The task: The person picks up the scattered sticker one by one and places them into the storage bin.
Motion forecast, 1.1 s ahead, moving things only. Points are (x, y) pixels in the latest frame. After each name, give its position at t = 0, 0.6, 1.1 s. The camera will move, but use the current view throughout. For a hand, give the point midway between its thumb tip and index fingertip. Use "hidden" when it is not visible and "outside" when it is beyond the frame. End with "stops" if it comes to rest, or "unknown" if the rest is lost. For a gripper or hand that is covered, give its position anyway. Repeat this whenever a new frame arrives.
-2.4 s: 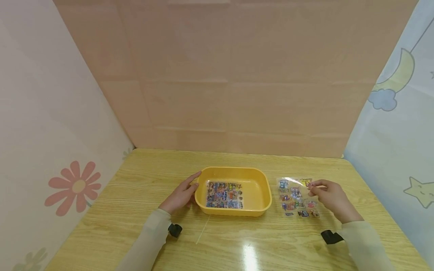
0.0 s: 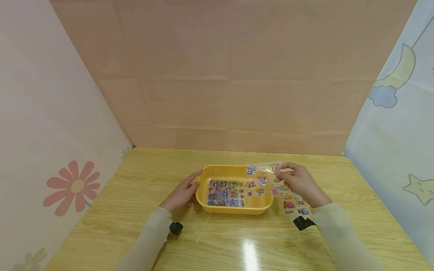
clear sticker sheet with colorful cartoon characters: (263, 181) (257, 181) (249, 183)
right hand: (282, 172) (273, 172) (266, 174)

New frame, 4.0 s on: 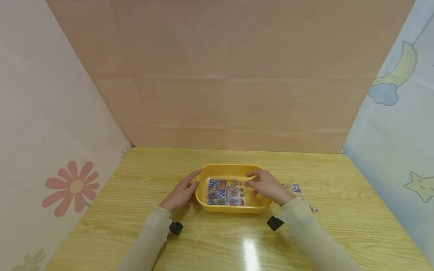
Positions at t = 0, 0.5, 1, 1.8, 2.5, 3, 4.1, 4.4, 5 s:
right hand: (250, 181) (276, 172) (295, 184) (303, 192) (306, 192) (304, 193) (312, 193) (310, 191) (312, 188)

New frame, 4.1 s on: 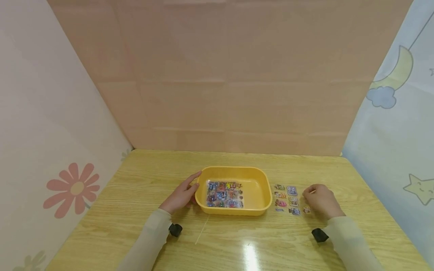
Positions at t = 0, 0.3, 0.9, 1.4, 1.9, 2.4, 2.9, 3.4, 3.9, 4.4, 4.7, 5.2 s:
clear sticker sheet with square cartoon pictures: (293, 200) (291, 199) (292, 194) (294, 191) (292, 187) (287, 185) (279, 184) (271, 183) (261, 183) (253, 186) (248, 188) (243, 189)
right hand: (311, 195) (309, 193) (312, 190) (314, 188) (311, 184) (305, 180) (297, 177) (289, 174) (280, 173) (271, 175) (265, 178) (260, 179)

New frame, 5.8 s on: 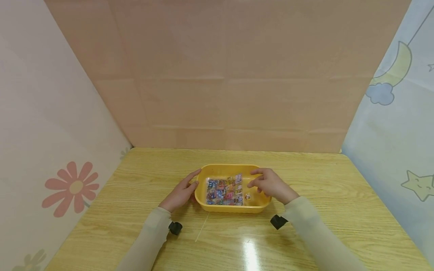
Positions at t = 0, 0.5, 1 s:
clear sticker sheet with square cartoon pictures: (237, 190) (235, 191) (228, 192)

